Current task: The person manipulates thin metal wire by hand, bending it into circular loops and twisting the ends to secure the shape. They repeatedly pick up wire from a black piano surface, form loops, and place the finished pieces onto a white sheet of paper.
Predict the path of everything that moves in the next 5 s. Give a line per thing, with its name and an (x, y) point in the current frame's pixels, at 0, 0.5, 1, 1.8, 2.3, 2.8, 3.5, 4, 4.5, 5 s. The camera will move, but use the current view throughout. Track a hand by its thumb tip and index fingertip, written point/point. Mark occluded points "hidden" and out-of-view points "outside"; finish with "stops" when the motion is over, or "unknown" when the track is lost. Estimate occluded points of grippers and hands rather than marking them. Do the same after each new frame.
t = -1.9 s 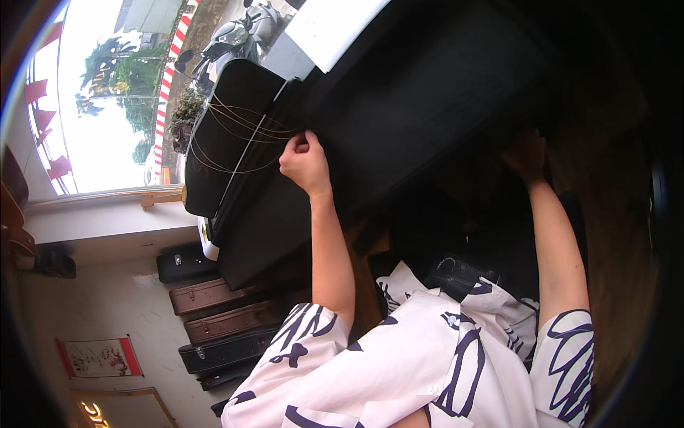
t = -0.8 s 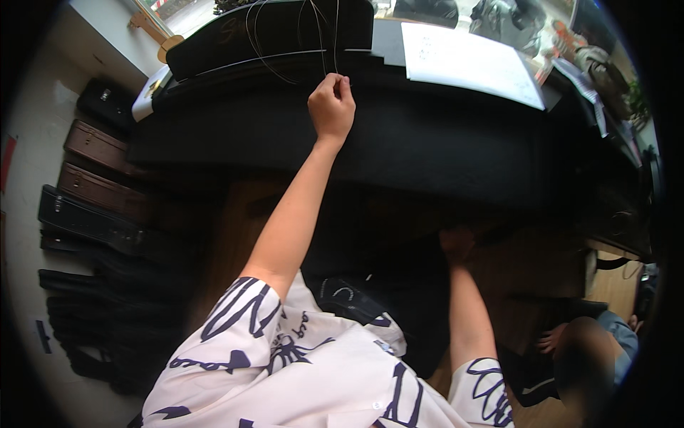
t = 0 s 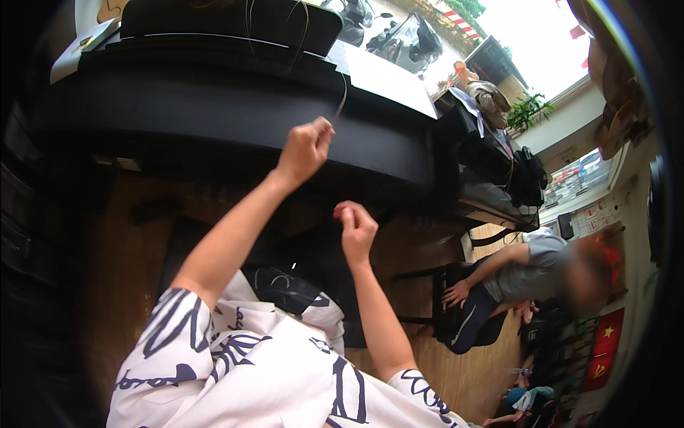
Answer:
bronze metal wire: (345, 90) (409, 129) (372, 192) (247, 203) (346, 248) (359, 241) (315, 190) (285, 190) (365, 187) (371, 206)
left hand: (330, 132)/(328, 132) (362, 222)/(364, 218) (397, 339)/(450, 257) (346, 267)/(338, 264) (338, 243)/(336, 238) (320, 269)/(320, 267) (278, 200)/(281, 193) (277, 172)/(257, 206) (328, 208)/(328, 210) (364, 207)/(362, 198)
right hand: (347, 209)/(341, 208) (398, 206)/(373, 215) (435, 322)/(394, 325) (358, 253)/(342, 263) (362, 252)/(338, 275) (353, 238)/(337, 225) (300, 202)/(287, 209) (302, 187)/(274, 235) (373, 169)/(327, 174) (371, 212)/(372, 242)

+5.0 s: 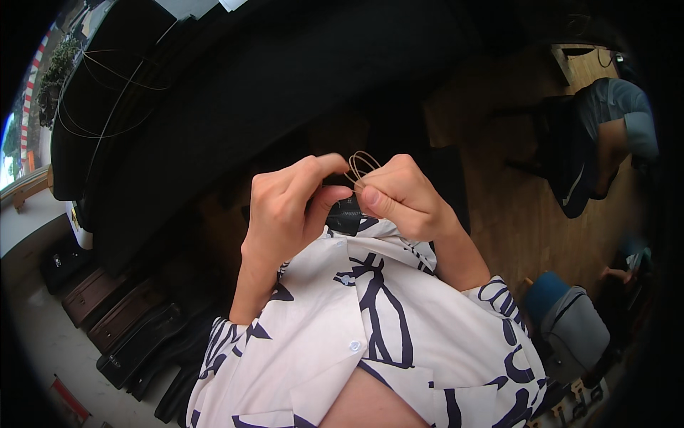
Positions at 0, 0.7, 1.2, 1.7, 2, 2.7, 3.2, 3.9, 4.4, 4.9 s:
bronze metal wire: (361, 171) (355, 152) (326, 159) (331, 154) (333, 144) (357, 139) (336, 168) (340, 147) (363, 130) (350, 152)
left hand: (350, 183)/(342, 176) (322, 147)/(334, 145) (311, 165)/(316, 153) (316, 169)/(321, 159) (339, 176)/(338, 147) (335, 171)/(339, 154) (314, 160)/(313, 149) (349, 174)/(345, 149) (345, 167)/(349, 152) (323, 153)/(326, 149)
right hand: (359, 189)/(384, 206) (389, 137)/(409, 174) (344, 135)/(380, 164) (354, 133)/(381, 162) (355, 137)/(377, 170) (379, 123)/(400, 158) (356, 138)/(382, 165) (363, 137)/(382, 168) (387, 113)/(404, 148) (372, 123)/(393, 152)

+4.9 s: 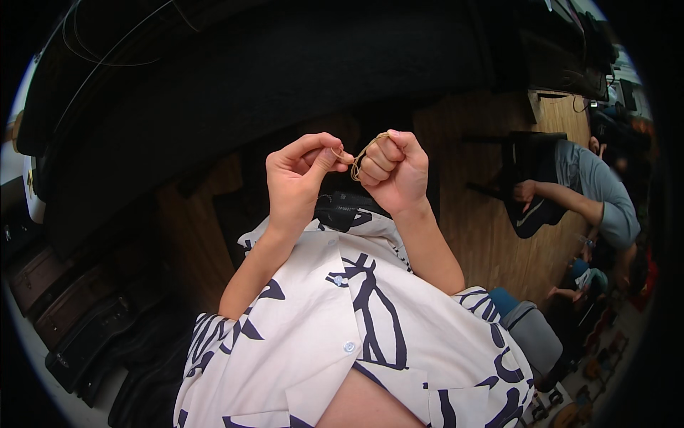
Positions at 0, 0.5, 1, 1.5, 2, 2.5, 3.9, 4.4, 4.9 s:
bronze metal wire: (366, 153) (368, 143) (370, 146) (371, 145) (377, 125) (363, 136) (359, 133) (357, 141) (358, 143)
left hand: (338, 149)/(343, 145) (349, 156)/(351, 146) (353, 166)/(356, 148) (371, 177)/(365, 140) (359, 168)/(362, 144) (346, 157)/(348, 146) (355, 161)/(352, 151) (349, 163)/(355, 160) (352, 157)/(355, 148)
right hand: (393, 128)/(404, 161) (400, 125)/(403, 161) (400, 127)/(405, 162) (405, 135)/(405, 171) (408, 116)/(409, 153) (397, 116)/(389, 151) (382, 122)/(375, 120) (361, 137)/(350, 143) (365, 128)/(355, 132)

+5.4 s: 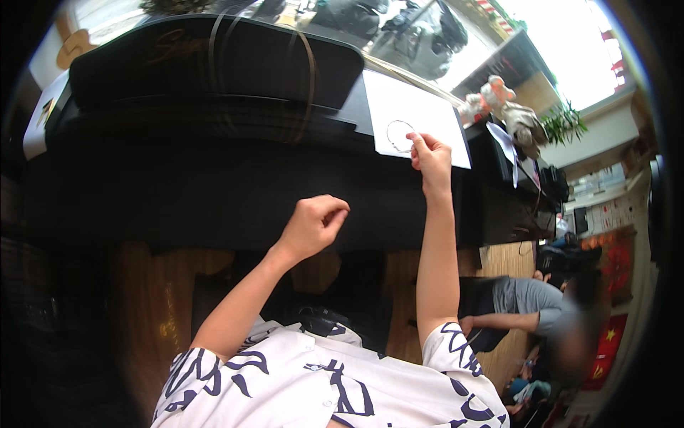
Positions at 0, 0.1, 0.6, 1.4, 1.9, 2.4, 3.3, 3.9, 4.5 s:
bronze metal wire: (401, 136) (401, 129) (398, 119) (398, 119) (398, 119) (398, 119) hidden hidden hidden
bronze metal wire: (311, 66) (311, 66) (311, 66) (368, 121) (401, 177) (407, 170) (419, 331) (393, 278) (404, 276)
left hand: (346, 211)/(348, 208) (347, 209)/(348, 207) (308, 150)/(303, 136) (345, 199)/(345, 200) (351, 271)/(350, 271) (317, 309)/(312, 309) (398, 366)/(395, 366) (382, 284)/(381, 284) (389, 289)/(383, 270)
right hand: (416, 137)/(409, 139) (414, 128)/(409, 131) (356, 186)/(352, 181) (373, 145)/(361, 150) (409, 129)/(395, 130) (429, 110)/(414, 109) (271, 303)/(249, 295) (395, 288)/(383, 275) (382, 301)/(371, 308)

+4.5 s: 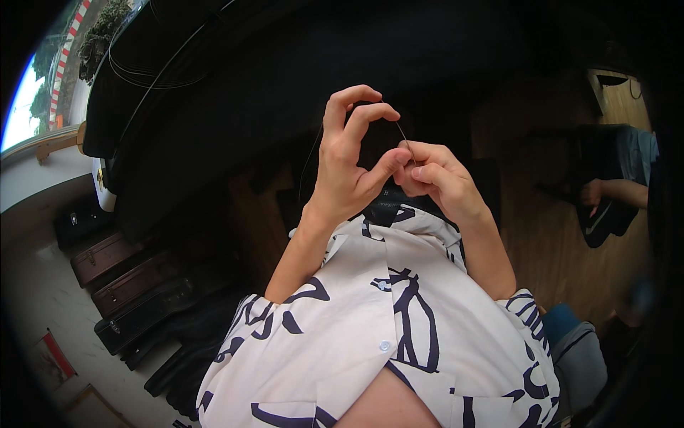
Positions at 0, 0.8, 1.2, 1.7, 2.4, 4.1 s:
bronze metal wire: (398, 123) (404, 144) (357, 180) (369, 177) (419, 139) (424, 136)
left hand: (412, 147)/(396, 122) (379, 188)/(378, 185) (362, 176)/(364, 167) (381, 157)/(387, 145) (372, 169)/(374, 165) (392, 171)/(399, 162)
right hand: (411, 168)/(399, 182) (394, 150)/(372, 145) (385, 180)/(376, 215) (367, 209)/(360, 234) (406, 129)/(385, 111) (392, 146)/(380, 118)

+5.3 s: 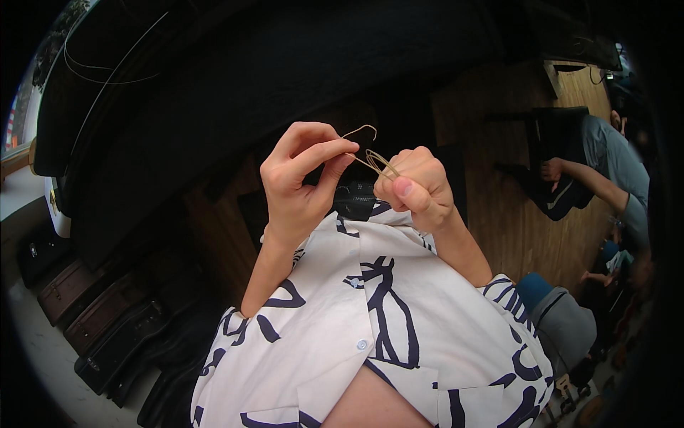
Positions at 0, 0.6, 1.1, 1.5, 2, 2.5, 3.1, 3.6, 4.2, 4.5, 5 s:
bronze metal wire: (376, 162) (379, 165) (379, 150) (377, 145) (391, 136) (384, 137) (387, 135) (379, 143) (375, 128) (371, 132) (369, 131)
left hand: (351, 153)/(353, 141) (343, 149)/(351, 143) (361, 156)/(368, 129) (373, 166)/(373, 139) (355, 150)/(355, 140) (353, 152)/(353, 145) (362, 154)/(362, 148) (380, 171)/(372, 145) (366, 162)/(370, 138) (363, 149)/(358, 126) (365, 146)/(360, 135)
right hand: (394, 183)/(410, 208) (420, 155)/(436, 184) (411, 134)/(425, 170) (403, 140)/(415, 178) (425, 126)/(433, 163) (420, 120)/(428, 158) (425, 122)/(428, 158) (414, 133)/(421, 166) (404, 123)/(405, 160) (393, 123)/(388, 145) (392, 121)/(389, 141)

